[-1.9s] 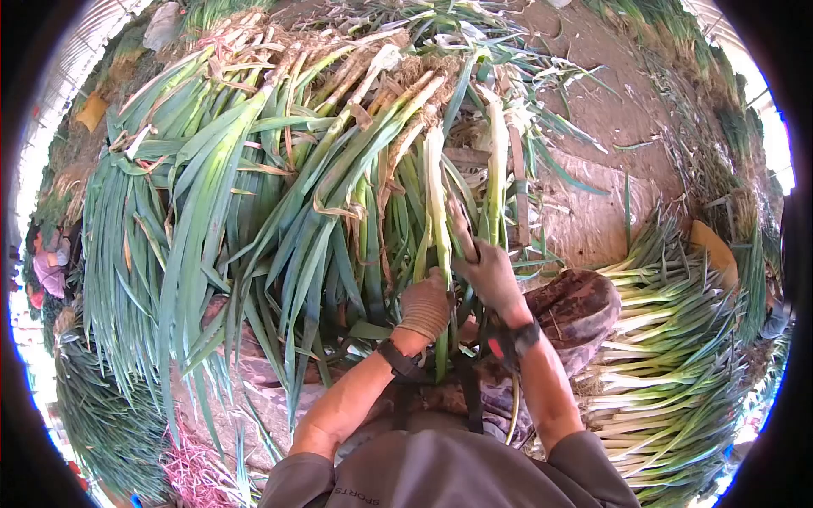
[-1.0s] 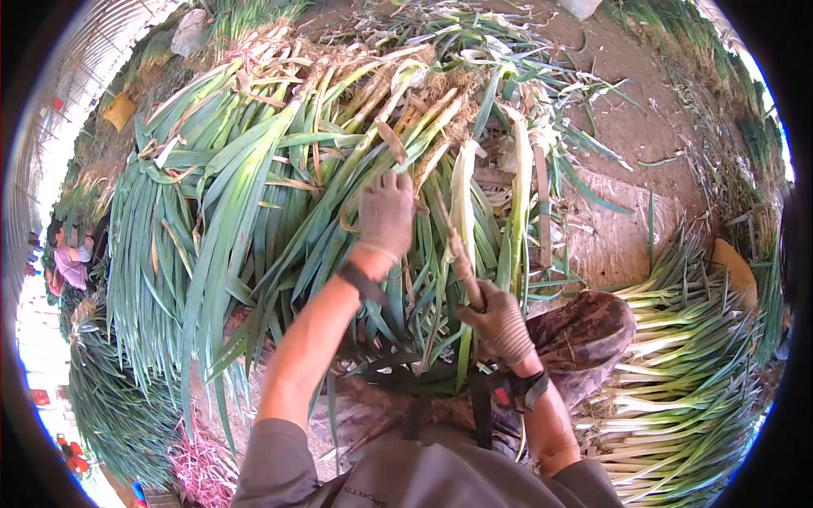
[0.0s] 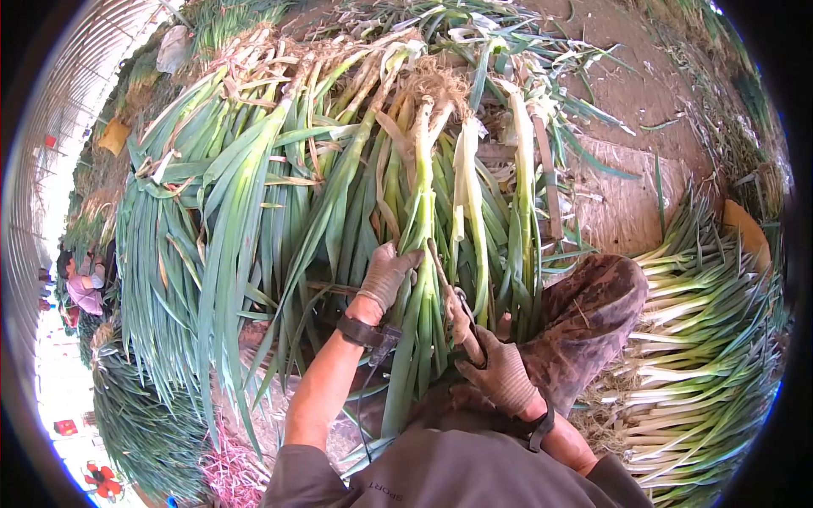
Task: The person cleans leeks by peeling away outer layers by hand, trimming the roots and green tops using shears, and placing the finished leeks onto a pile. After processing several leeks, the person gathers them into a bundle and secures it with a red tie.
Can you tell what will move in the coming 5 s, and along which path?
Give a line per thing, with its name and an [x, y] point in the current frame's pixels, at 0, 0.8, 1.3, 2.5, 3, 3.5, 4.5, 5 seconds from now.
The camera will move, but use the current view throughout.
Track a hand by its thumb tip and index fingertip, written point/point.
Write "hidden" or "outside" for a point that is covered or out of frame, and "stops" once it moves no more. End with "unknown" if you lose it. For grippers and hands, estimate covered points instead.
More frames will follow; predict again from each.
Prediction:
air nozzle peeling tool: [459, 317] [442, 209] [442, 172] [502, 270] [500, 205] [490, 156] [540, 219] [517, 202]
pair of leafy leeks: [419, 241] [419, 234] [416, 225] [467, 251] [467, 243] [455, 220] [480, 232] [478, 227]
left hand: [422, 250]/[421, 247] [408, 238]/[418, 249] [407, 236]/[418, 246] [501, 316]/[499, 283] [507, 322]/[499, 277] [478, 267]/[474, 261] [514, 256]/[500, 239] [510, 256]/[495, 238]
right hand: [460, 364]/[476, 329] [447, 250]/[457, 231] [448, 210]/[459, 202] [507, 315]/[519, 300] [507, 241]/[518, 231] [493, 190]/[505, 185] [537, 262]/[546, 251] [522, 240]/[532, 234]

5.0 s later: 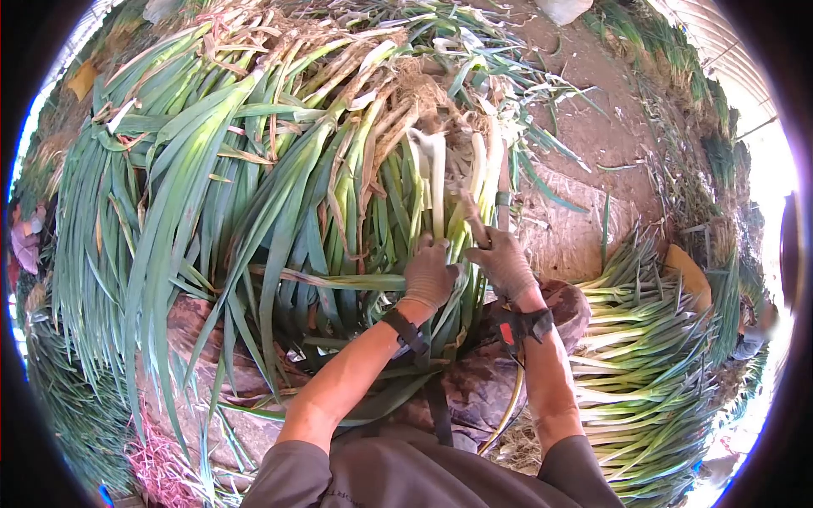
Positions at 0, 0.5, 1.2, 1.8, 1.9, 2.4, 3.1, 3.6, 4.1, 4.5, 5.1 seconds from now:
air nozzle peeling tool: [473, 216] [470, 208] [399, 256] [403, 265] [401, 252] [406, 171] [439, 188] [385, 253] [424, 267] [455, 273] [426, 339]
pair of leafy leeks: [436, 235] [451, 230] [462, 248] stops
slender leafy leek: hidden [349, 204] [361, 204] [371, 215] [372, 215] [373, 210] [420, 240] [386, 210] [386, 210] hidden hidden
small bunch of leeks: hidden hidden hidden hidden hidden [290, 172] [290, 172] [319, 178] [338, 172] [399, 205] [403, 262]
left hand: [457, 268]/[443, 248] [462, 266]/[459, 257] [371, 192]/[350, 182] [375, 223]/[363, 207] [373, 221]/[360, 207] [368, 219]/[360, 208] [416, 259]/[412, 244] [329, 186]/[324, 172] [333, 191]/[327, 171] [419, 203]/[393, 193] [401, 264]/[385, 238]
right hand: [473, 254]/[482, 249] [462, 254]/[465, 243] [402, 305]/[411, 281] [405, 308]/[415, 288] [403, 294]/[413, 275] [403, 205]/[417, 197] [429, 225]/[434, 225] [388, 304]/[399, 280] [420, 318]/[430, 290] [446, 326]/[455, 298] [423, 384]/[439, 354]

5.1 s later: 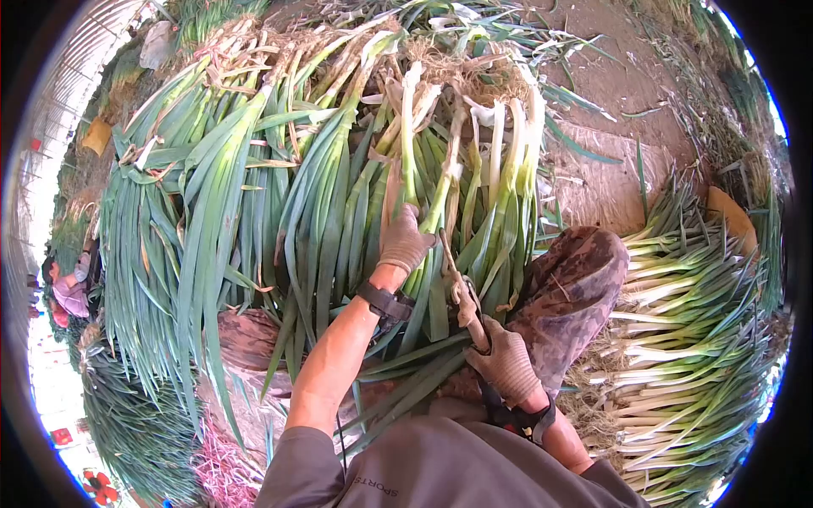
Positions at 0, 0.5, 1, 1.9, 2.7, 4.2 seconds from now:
air nozzle peeling tool: [465, 305] [461, 261] [462, 207] [476, 243] [450, 216] [485, 163]
small bunch of leeks: [422, 226] [418, 228] [414, 222] [414, 216] [425, 246] [461, 211]
left hand: [434, 236]/[416, 214] [436, 237]/[416, 216] [435, 231]/[421, 217] [439, 225]/[423, 208] [445, 254]/[437, 246] [476, 213]/[461, 208]
right hand: [467, 351]/[480, 319] [461, 302]/[474, 287] [462, 241]/[473, 233] [470, 284]/[482, 267] [461, 260]/[467, 243] [487, 196]/[499, 189]

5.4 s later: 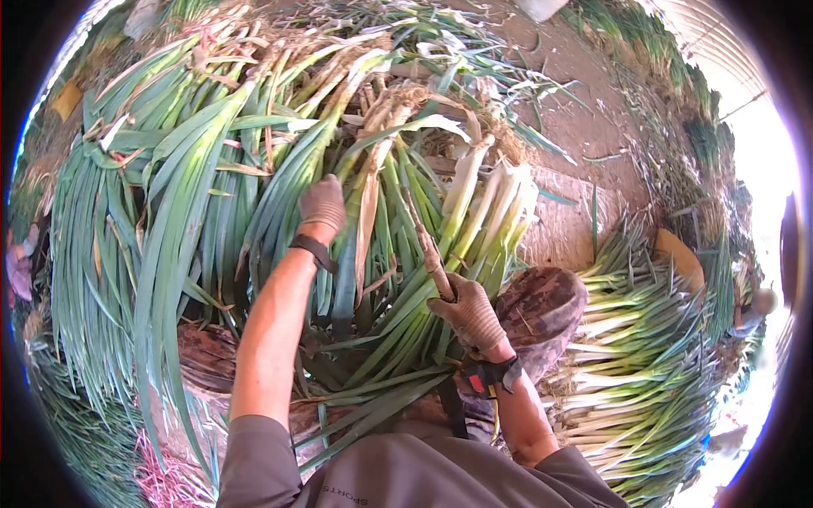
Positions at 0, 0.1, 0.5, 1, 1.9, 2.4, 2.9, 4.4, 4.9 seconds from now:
air nozzle peeling tool: [432, 258] [442, 256] [441, 266] [426, 318] [428, 212] [417, 171] [426, 207] [426, 265] [441, 235]
bunch of thick leeks: [343, 203] [342, 210] [388, 242] [382, 246] [383, 240] [378, 227] [377, 231] [381, 243] [404, 241]
left hand: [333, 193]/[328, 188] [334, 185]/[322, 180] [408, 220]/[404, 215] [393, 229]/[385, 228] [374, 220]/[375, 224] [381, 225]/[386, 225] [383, 227]/[388, 225] [376, 235]/[352, 216] [404, 250]/[382, 230]
right hand: [433, 305]/[442, 290] [441, 307]/[447, 292] [439, 315]/[444, 288] [431, 363]/[437, 335] [425, 245]/[435, 236] [415, 205]/[428, 196] [423, 251]/[432, 241] [427, 311]/[437, 287] [439, 272]/[449, 264]

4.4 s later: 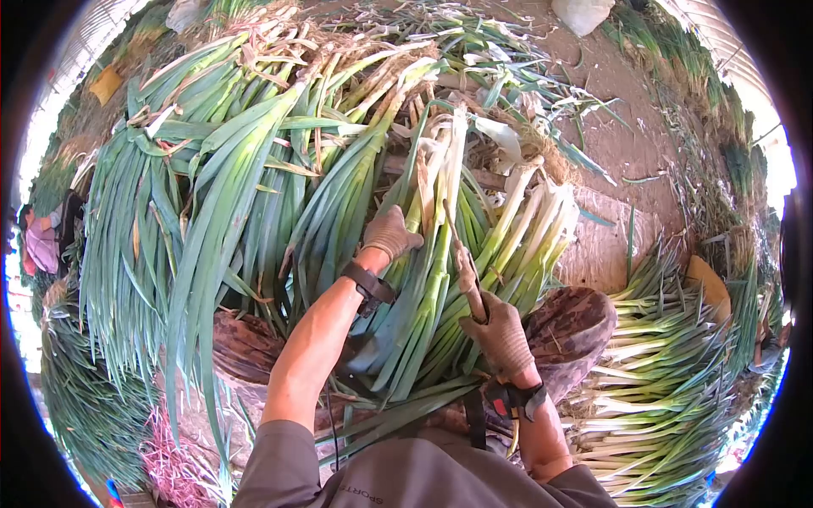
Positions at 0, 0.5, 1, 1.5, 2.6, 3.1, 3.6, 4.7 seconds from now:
air nozzle peeling tool: [467, 277] [481, 250] [489, 237] [499, 205] [494, 296] [507, 324] [471, 375] [471, 375]
small bunch of leeks: [483, 264] [483, 264] [483, 264] [483, 264] [483, 264] [483, 264] [510, 247] hidden
bunch of thick leeks: [423, 251] [446, 251] [450, 251] [452, 244] [449, 250] [455, 249] [439, 236] [437, 234]
left hand: [419, 243]/[397, 222] [446, 260]/[425, 239] [447, 258]/[430, 238] [451, 258]/[449, 243] [458, 259]/[440, 229] [463, 259]/[454, 238] [451, 246]/[446, 224] [447, 251]/[455, 222]
right hand: [464, 322]/[475, 299] [478, 285]/[488, 277] [484, 268]/[493, 265] [495, 228]/[502, 228] [492, 344]/[502, 318] [502, 369]/[519, 347] [484, 255]/[496, 260] [471, 188]/[468, 186]

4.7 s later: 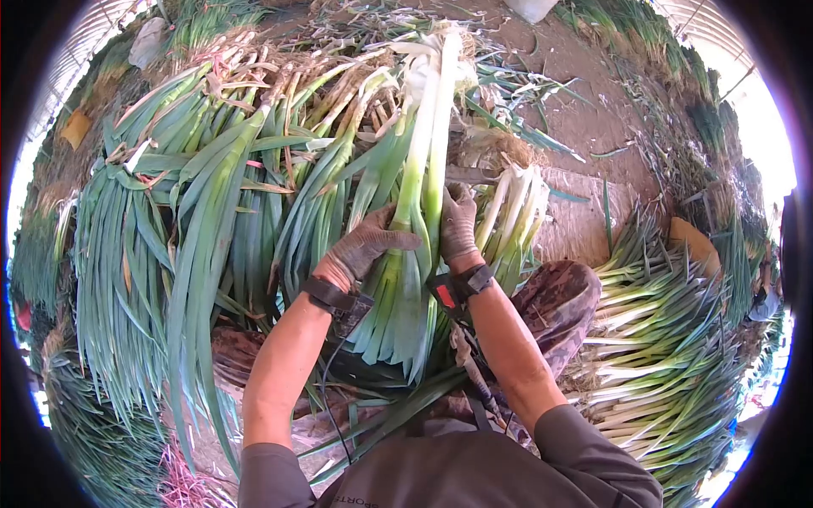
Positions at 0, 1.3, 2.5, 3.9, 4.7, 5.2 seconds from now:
bunch of thick leeks: [410, 229] [405, 237] [337, 144] [500, 218] [602, 270] [582, 293]
stripped outer leek leaves: hidden hidden hidden [307, 228] [391, 67] hidden
left hand: [421, 241]/[426, 214] [414, 255]/[419, 231] [392, 192]/[370, 156] [214, 113]/[262, 75] outside [531, 172]/[510, 162]
right hand: [438, 182]/[435, 181] [464, 253]/[485, 248] [311, 170]/[379, 64] [520, 273]/[494, 186] [598, 297]/[619, 254] [577, 312]/[598, 272]

